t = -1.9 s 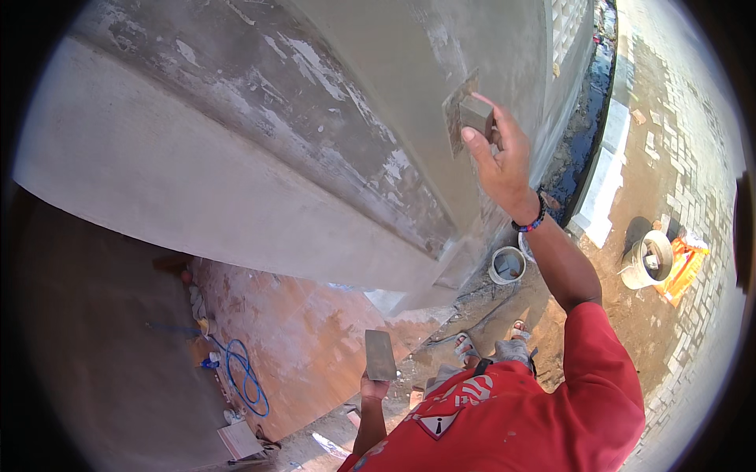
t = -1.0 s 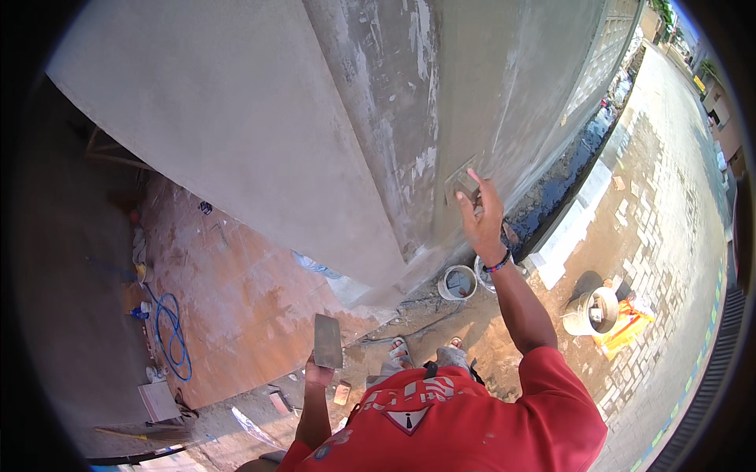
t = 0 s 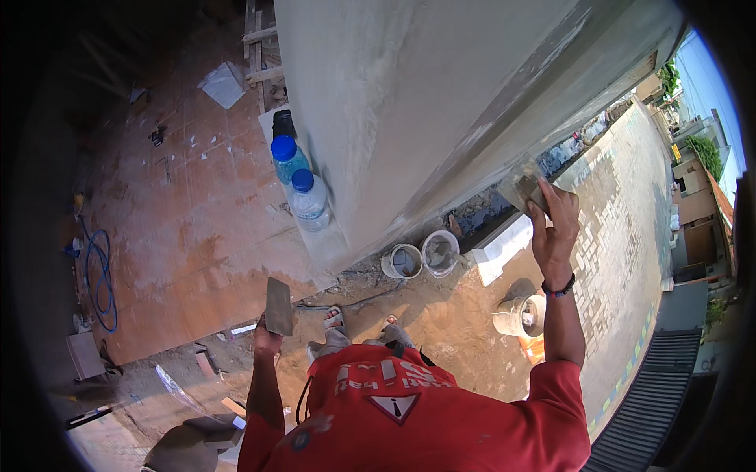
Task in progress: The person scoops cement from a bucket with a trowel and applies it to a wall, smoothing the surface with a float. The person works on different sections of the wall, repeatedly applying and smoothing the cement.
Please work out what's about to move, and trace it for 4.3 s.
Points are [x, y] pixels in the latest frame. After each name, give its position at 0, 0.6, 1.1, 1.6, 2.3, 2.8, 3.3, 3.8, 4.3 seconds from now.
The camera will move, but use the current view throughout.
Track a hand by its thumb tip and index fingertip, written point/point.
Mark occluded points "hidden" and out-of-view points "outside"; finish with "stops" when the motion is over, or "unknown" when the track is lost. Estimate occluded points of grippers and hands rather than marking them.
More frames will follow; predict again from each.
plastering float with block handle: [524, 186] [491, 162] [622, 77] [522, 144] [532, 164] [521, 152] [509, 165] [490, 185] [499, 205]
rectangular steel trowel: [279, 306] [291, 309] [286, 302] [289, 302] [270, 315] [286, 341] [289, 333] [285, 336] [288, 325]
left hand: [264, 312]/[272, 306] [277, 317]/[284, 312] [272, 310]/[279, 305] [275, 312]/[282, 306] [258, 327]/[265, 319] [276, 354]/[281, 345] [278, 345]/[284, 337] [272, 347]/[279, 340] [275, 337]/[281, 330]
right hand: [537, 204]/[541, 179] [500, 177]/[494, 166] [654, 70]/[616, 42] [528, 143]/[527, 137] [524, 169]/[541, 151] [516, 157]/[529, 141] [502, 166]/[514, 150] [477, 178]/[491, 165] [500, 213]/[513, 194]

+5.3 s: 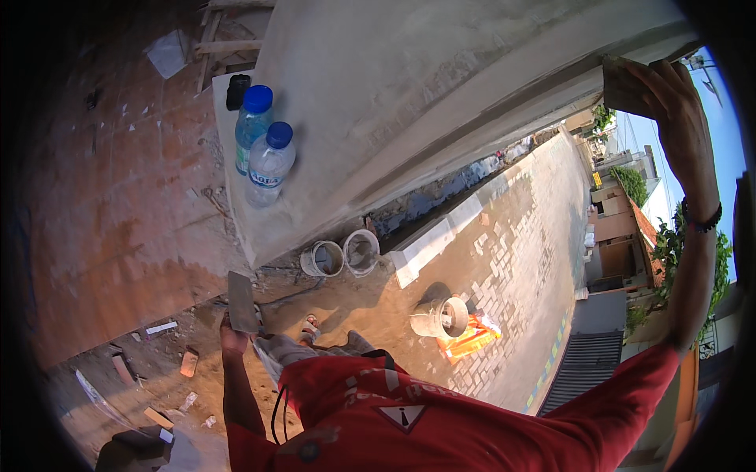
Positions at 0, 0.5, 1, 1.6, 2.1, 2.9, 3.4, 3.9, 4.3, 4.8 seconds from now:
plastering float with block handle: [624, 86] [518, 134] [516, 125] [486, 119] [482, 114] [380, 195] [429, 224] [443, 190] [458, 167] [440, 162]
rectangular steel trowel: [242, 302] [249, 320] [250, 336] [255, 324] [245, 328] [223, 325] [213, 303] [197, 281] [194, 273] [190, 270]
left hand: [228, 312]/[235, 304] [239, 333]/[242, 321] [242, 351]/[245, 339] [246, 336]/[250, 324] [232, 341]/[238, 332] [210, 340]/[218, 330] [198, 310]/[209, 304] [179, 283]/[190, 280] [176, 275]/[187, 273] [173, 270]/[183, 269]
right hand: [650, 95]/[633, 67] [511, 140]/[529, 125] [514, 127]/[534, 113] [477, 129]/[494, 114] [477, 121]/[495, 108] [378, 202]/[388, 187] [438, 231]/[432, 214] [436, 194]/[446, 205] [438, 164]/[463, 179] [416, 159]/[444, 169]

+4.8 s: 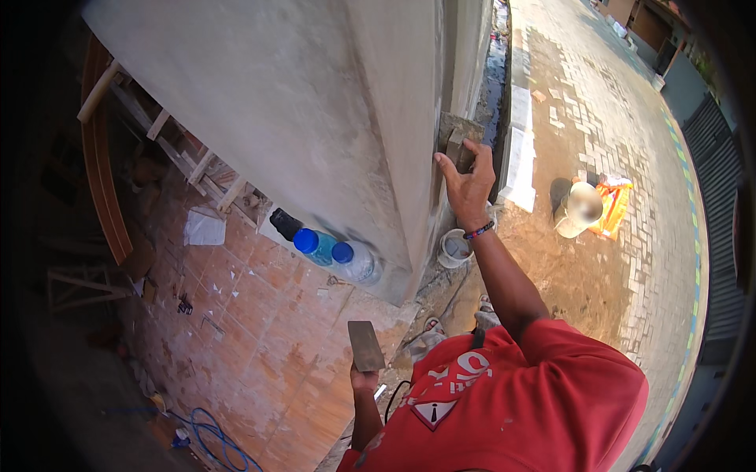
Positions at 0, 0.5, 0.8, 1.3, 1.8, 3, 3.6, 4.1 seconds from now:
plastering float with block handle: [457, 142] [457, 140] [481, 177] [462, 153] [453, 138] [447, 120] [427, 88] [443, 115]
rectangular steel trowel: [366, 346] [367, 344] [369, 348] [366, 357] [359, 362] [423, 363] [411, 369] [412, 369]
left hand: [354, 356]/[361, 350] [355, 354]/[363, 347] [357, 358]/[364, 351] [355, 367]/[362, 360] [345, 375]/[353, 367] [420, 383]/[422, 370] [408, 386]/[409, 374] [406, 387]/[408, 375]
right hand: [440, 158]/[465, 144] [440, 155]/[464, 143] [476, 185]/[487, 171] [460, 161]/[462, 142] [457, 148]/[461, 130] [455, 142]/[466, 120] [437, 103]/[446, 83] [442, 125]/[453, 110]

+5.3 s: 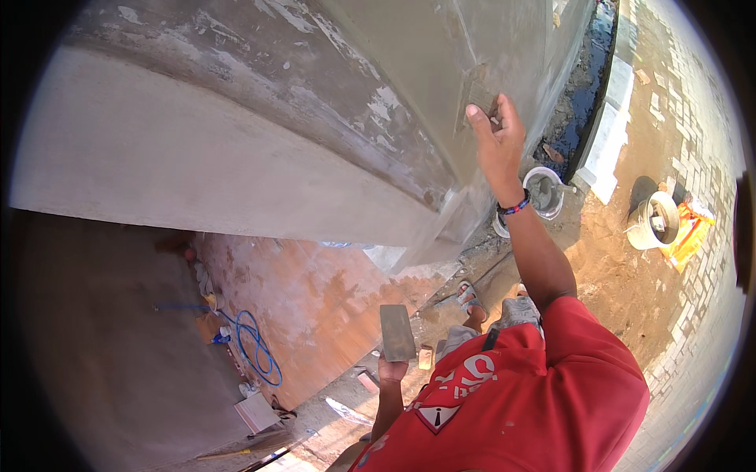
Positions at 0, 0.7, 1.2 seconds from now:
plastering float with block handle: [477, 99] [474, 94] [489, 188]
right hand: [471, 110]/[479, 97] [477, 107]/[482, 88] [485, 189]/[487, 194]

